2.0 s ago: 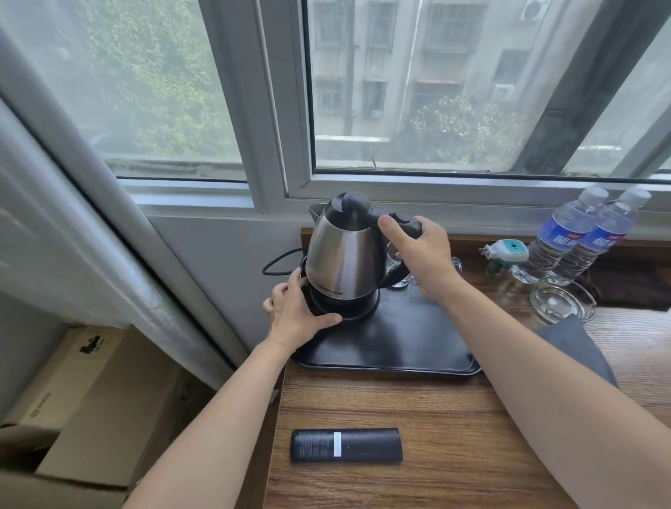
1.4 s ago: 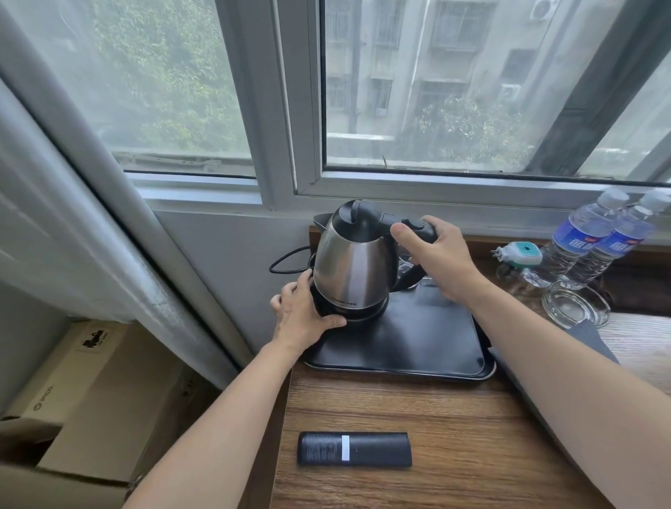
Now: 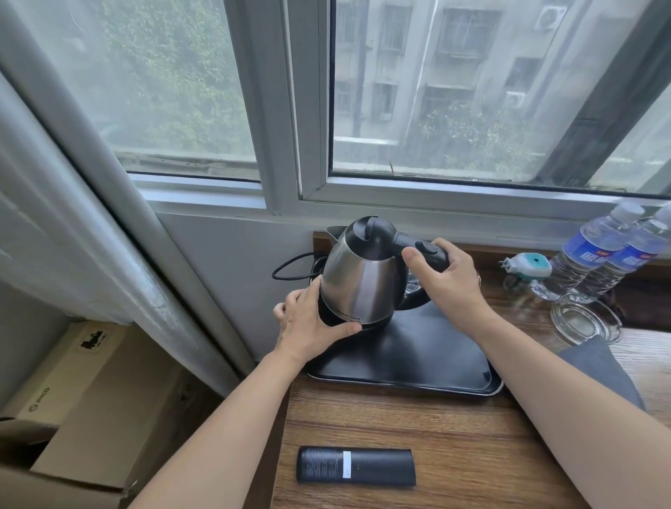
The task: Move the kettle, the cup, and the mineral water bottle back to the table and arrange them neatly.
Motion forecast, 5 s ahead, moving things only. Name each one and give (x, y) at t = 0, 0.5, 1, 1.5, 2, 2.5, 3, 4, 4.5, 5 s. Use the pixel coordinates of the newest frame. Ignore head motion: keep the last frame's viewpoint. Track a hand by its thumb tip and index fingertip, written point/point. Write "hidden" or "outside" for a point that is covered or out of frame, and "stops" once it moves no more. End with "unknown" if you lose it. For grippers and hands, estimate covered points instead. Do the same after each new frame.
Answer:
stainless steel electric kettle: (364, 275) (369, 276) (371, 277) (380, 272) (383, 275) (391, 275) (376, 276) (392, 269) stops
clear drinking glass: hidden hidden (455, 282) (455, 282) (455, 282) (455, 282) (455, 282) (450, 281) (446, 285) (484, 295)
left hand: (362, 325)/(329, 284) (361, 318)/(324, 266) (362, 319)/(321, 270) (396, 315)/(323, 268) (363, 315)/(339, 255) (390, 293)/(364, 235) (332, 284)/(349, 236) (378, 279)/(415, 234) (435, 294)/(449, 258) (523, 299)/(493, 245)
right hand: (406, 252)/(421, 269) (407, 250)/(421, 263) (492, 284)/(482, 269) (440, 295)/(432, 275) (391, 326)/(402, 314) (353, 343)/(400, 286) (366, 325)/(404, 270) (464, 292)/(463, 255) (456, 303)/(453, 273) (476, 323)/(487, 267)

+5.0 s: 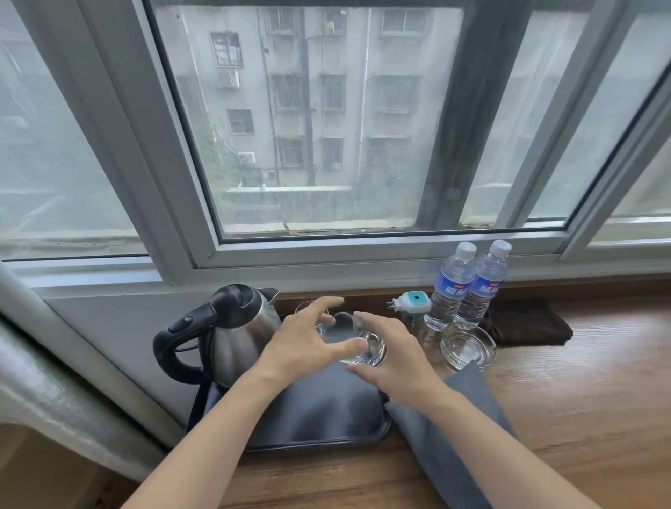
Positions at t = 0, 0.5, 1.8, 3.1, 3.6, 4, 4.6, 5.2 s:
clear drinking glass: (353, 341) (346, 328) (356, 328) hidden (351, 317) stops
clear drinking glass: (306, 311) (306, 311) (306, 311) (310, 323) (323, 331) (321, 357) (319, 357) (324, 348)
left hand: (366, 344)/(347, 296) (343, 355)/(333, 305) (359, 368)/(340, 322) (306, 383)/(302, 353) (317, 351)/(291, 325) (350, 370)/(315, 322) (329, 386)/(311, 326) (322, 385)/(310, 334)
right hand: (351, 369)/(355, 315) (375, 334)/(348, 336) (355, 340)/(354, 304) (302, 339)/(319, 309) (317, 357)/(332, 299) (315, 386)/(340, 316) (357, 346)/(316, 358) (336, 362)/(337, 319)

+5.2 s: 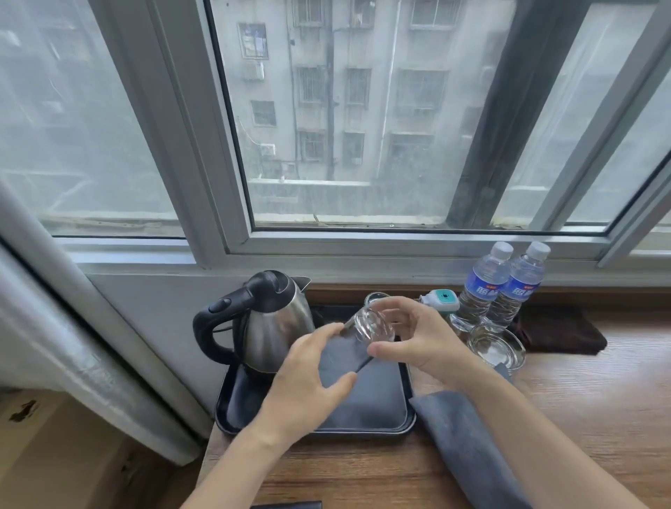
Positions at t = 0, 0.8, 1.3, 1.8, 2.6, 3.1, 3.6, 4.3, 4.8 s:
clear drinking glass: (356, 338) (346, 324) (345, 313) stops
black remote control: (288, 505) (288, 505) (288, 505) (288, 505) outside (276, 436) (280, 397) (274, 410) (277, 412)
left hand: (353, 375)/(343, 324) (359, 343)/(332, 321) (366, 333)/(332, 308) (348, 366)/(330, 330) outside (234, 453)/(254, 426) (247, 389)/(250, 383) (251, 417)/(263, 390) (253, 416)/(265, 386)
right hand: (368, 353)/(370, 311) (346, 330)/(341, 303) (346, 317)/(339, 283) (381, 344)/(377, 317) outside (316, 441)/(305, 423) (316, 388)/(310, 386) (306, 398)/(306, 400) (303, 416)/(307, 400)

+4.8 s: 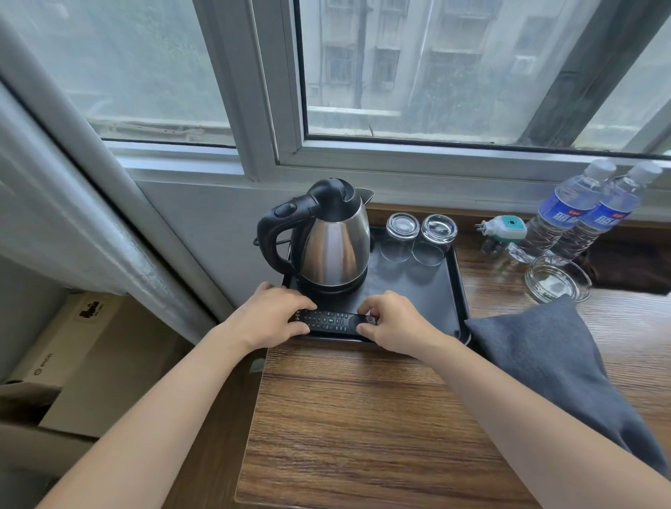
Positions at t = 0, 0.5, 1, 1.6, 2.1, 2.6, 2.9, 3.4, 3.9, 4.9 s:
black remote control: (330, 322) (332, 324) (306, 322) stops
gray drawstring hair dryer bag: (556, 367) (556, 367) (556, 367) (594, 395) (598, 373) (586, 355) (600, 340) (591, 305) (585, 273) (525, 254)
left hand: (311, 323)/(320, 298) (310, 326)/(323, 293) (459, 355)/(475, 321) (559, 419)/(607, 389) (527, 379)/(570, 354) (552, 379)/(544, 303) (565, 319)/(563, 302) (583, 258)/(581, 254) (578, 230)/(563, 232) (497, 313)/(481, 241)
right hand: (359, 327)/(361, 314) (367, 329)/(364, 308) (576, 372)/(574, 345) (656, 477)/(648, 398) (629, 407)/(595, 380) (596, 346)/(571, 336) (579, 320)/(578, 294) (536, 359)/(597, 263) (524, 320)/(592, 248) (506, 271)/(521, 227)

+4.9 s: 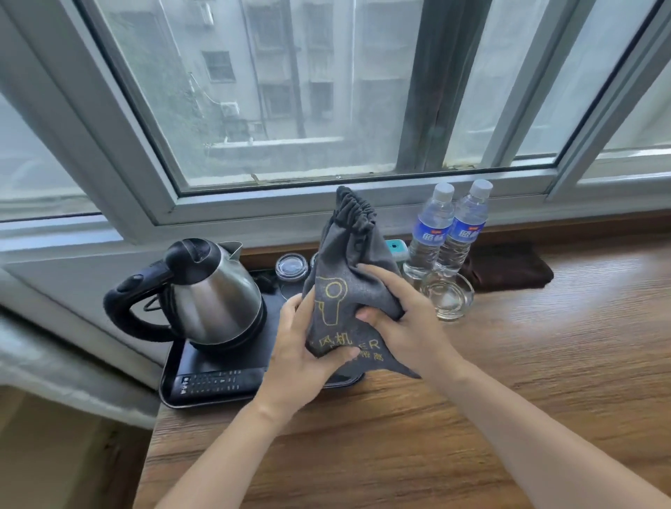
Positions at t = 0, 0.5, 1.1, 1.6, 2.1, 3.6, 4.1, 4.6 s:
gray drawstring hair dryer bag: (351, 294) (313, 310) (316, 316) (309, 322) stops
left hand: (357, 349)/(326, 283) (320, 342)/(282, 275) (321, 357)/(276, 289) (312, 376)/(279, 300) (305, 354)/(283, 306) (305, 365)/(291, 298) (318, 306)/(292, 277) (313, 343)/(293, 286)
right hand: (356, 308)/(360, 263) (321, 304)/(316, 270) (333, 303)/(338, 270) (315, 365)/(317, 304) (334, 360)/(341, 294) (322, 251)/(312, 226) (321, 341)/(326, 302) (322, 360)/(325, 298)

